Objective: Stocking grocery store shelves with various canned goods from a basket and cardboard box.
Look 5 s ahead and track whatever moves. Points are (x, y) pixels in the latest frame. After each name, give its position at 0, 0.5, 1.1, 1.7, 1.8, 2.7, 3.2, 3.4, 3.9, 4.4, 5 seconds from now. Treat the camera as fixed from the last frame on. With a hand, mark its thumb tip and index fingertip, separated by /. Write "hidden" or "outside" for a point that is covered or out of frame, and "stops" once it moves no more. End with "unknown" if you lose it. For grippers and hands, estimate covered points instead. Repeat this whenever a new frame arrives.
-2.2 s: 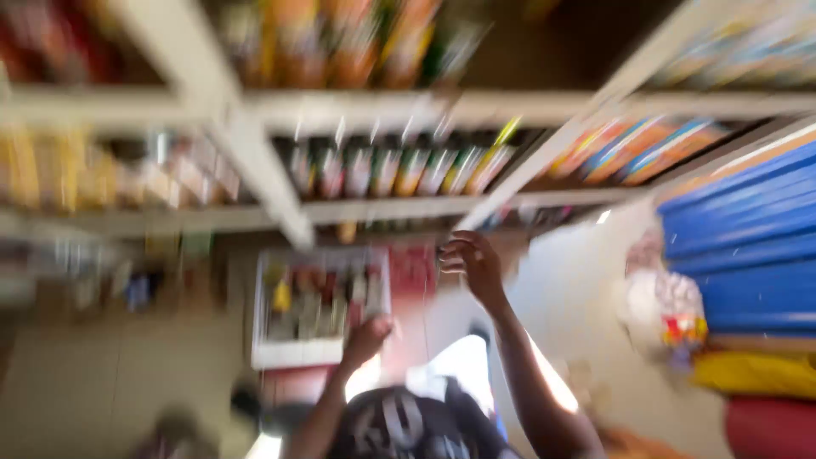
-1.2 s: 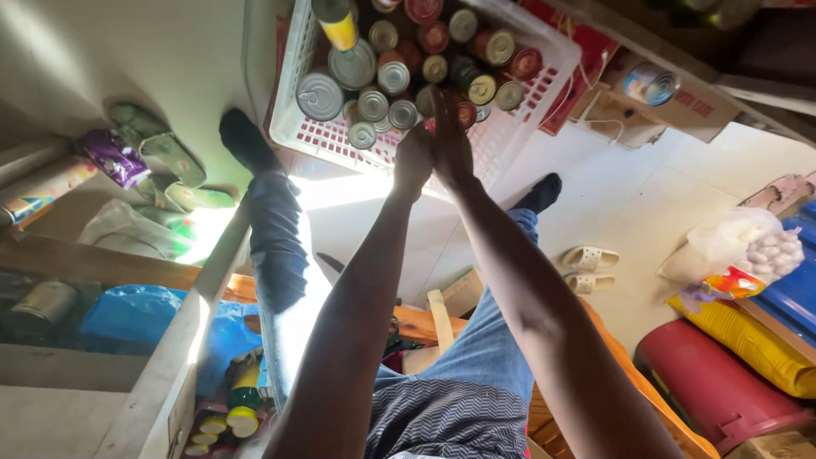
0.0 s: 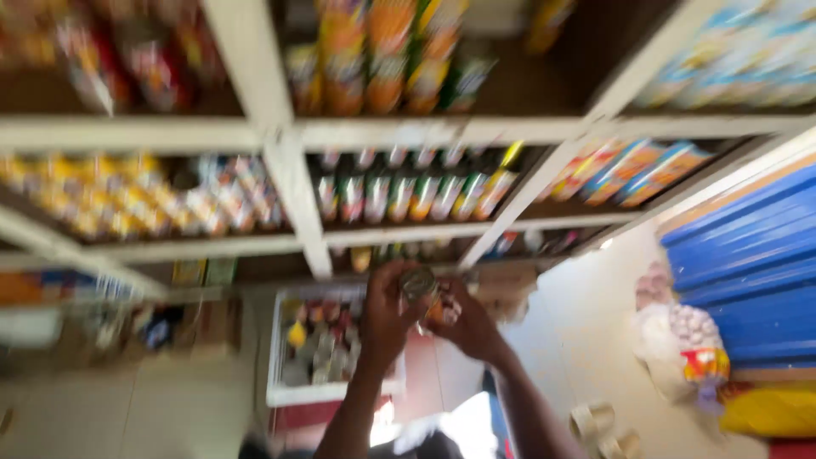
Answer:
green and orange tuna can: (422, 291) (528, 165) (546, 35) (550, 28) (553, 28) (559, 21) hidden hidden hidden hidden hidden
green and yellow can: (371, 323) (371, 323) (371, 323) (371, 323) (371, 323) (371, 323) (371, 323) (371, 323) (371, 323) (368, 325) (352, 302)
left hand: (427, 300)/(406, 264) (521, 188)/(513, 153) (545, 46)/(541, 26) (540, 48)/(535, 29) (542, 49)/(534, 30) (539, 57)/(544, 36) (364, 388)/(362, 388) (348, 402)/(347, 402) (360, 363)/(358, 361) (369, 334)/(364, 327) (358, 310)/(346, 301)
right hand: (426, 325)/(435, 277) (520, 193)/(554, 158) (532, 60)/(555, 52) (549, 50)/(560, 50) (552, 48)/(560, 49) (542, 52)/(554, 51) (430, 365)/(428, 360) (409, 366)/(410, 365) (371, 355)/(373, 352) (374, 331)/(369, 319) (362, 323)/(364, 304)

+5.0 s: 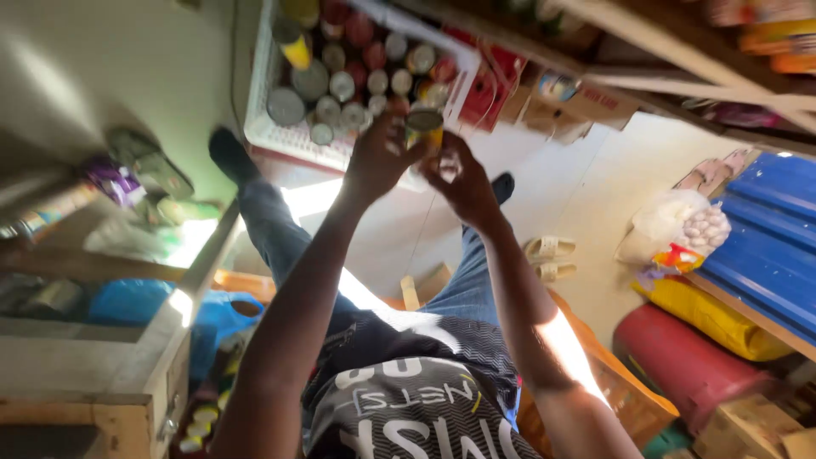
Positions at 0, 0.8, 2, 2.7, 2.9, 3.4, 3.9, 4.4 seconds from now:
green and yellow can: (423, 130) outside hidden hidden hidden hidden hidden hidden
left hand: (427, 148)/(411, 114) outside unknown
right hand: (424, 170)/(437, 133) outside unknown

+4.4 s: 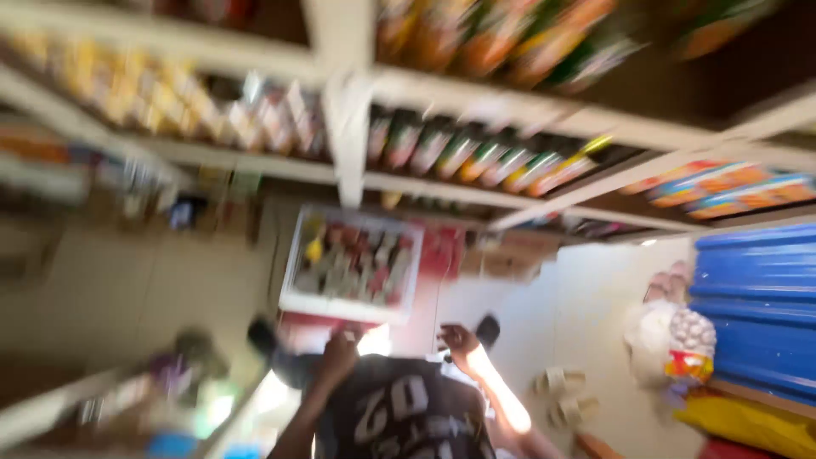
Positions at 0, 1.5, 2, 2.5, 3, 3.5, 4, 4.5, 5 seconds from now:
orange and red can: hidden (367, 267) (454, 235) (699, 138) (755, 54) (754, 48) outside stops
left hand: (355, 340)/(360, 331) (370, 290)/(372, 289) (446, 263)/(438, 235) (648, 156)/(641, 114) (678, 61)/(679, 39) (675, 49)/(683, 23) (626, 152)/(641, 127) (339, 331)/(337, 328) (378, 279)/(376, 273)
right hand: (444, 336)/(440, 327) (391, 269)/(384, 269) (464, 249)/(466, 234) (665, 145)/(682, 120) (679, 112)/(731, 60) (649, 119)/(694, 79) (626, 158)/(643, 136) (412, 332)/(410, 330) (391, 276)/(395, 271)

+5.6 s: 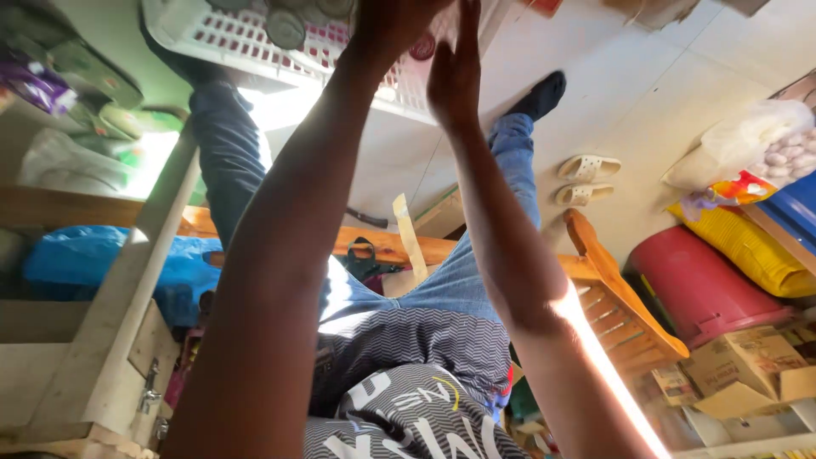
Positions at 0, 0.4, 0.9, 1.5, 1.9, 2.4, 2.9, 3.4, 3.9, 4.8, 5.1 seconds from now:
yellow Argentina can: hidden hidden hidden hidden hidden hidden hidden hidden hidden (339, 12) (389, 85)
left hand: (446, 3)/outside (451, 266)/(444, 190) unknown
right hand: (446, 45)/outside (470, 268)/(495, 201) outside unknown

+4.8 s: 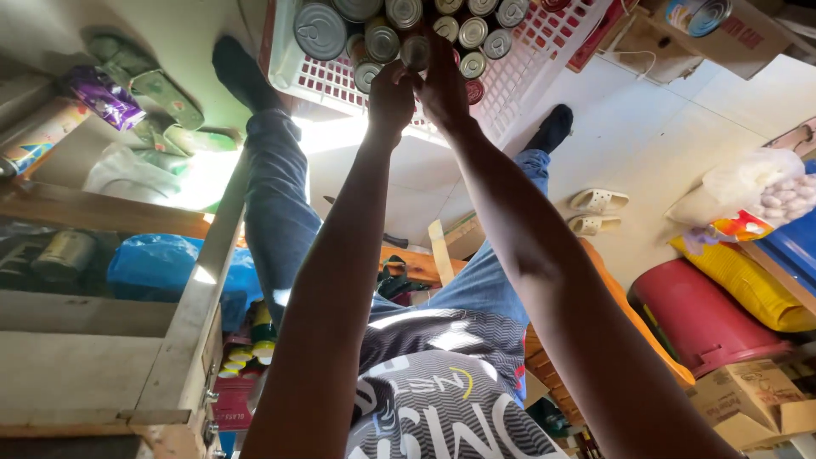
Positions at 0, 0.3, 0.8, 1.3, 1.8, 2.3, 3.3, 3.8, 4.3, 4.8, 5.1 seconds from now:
yellow Argentina can: (416, 54) (478, 121) outside hidden hidden hidden hidden hidden hidden hidden hidden
left hand: (411, 78)/(413, 64) (450, 128)/(446, 98) outside unknown
right hand: (403, 74)/(426, 29) (498, 103)/(493, 91) outside unknown

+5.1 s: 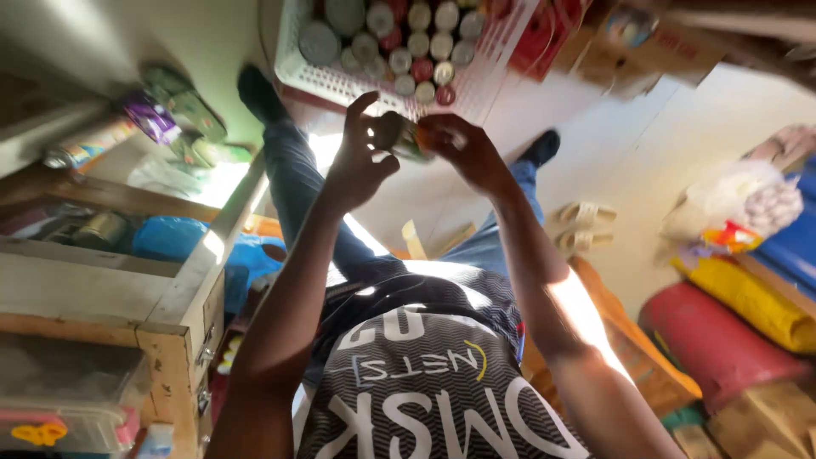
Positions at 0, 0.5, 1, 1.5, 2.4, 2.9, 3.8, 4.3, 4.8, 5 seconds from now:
green Fresca tuna can: (403, 135) (644, 258) hidden hidden hidden hidden hidden hidden hidden hidden
dark green and yellow can: hidden hidden hidden hidden hidden hidden hidden hidden (391, 70) (377, 84)
left hand: (397, 166)/(383, 110) (637, 294)/(642, 211) unknown
right hand: (426, 142)/(421, 121) (622, 286)/(694, 243) unknown

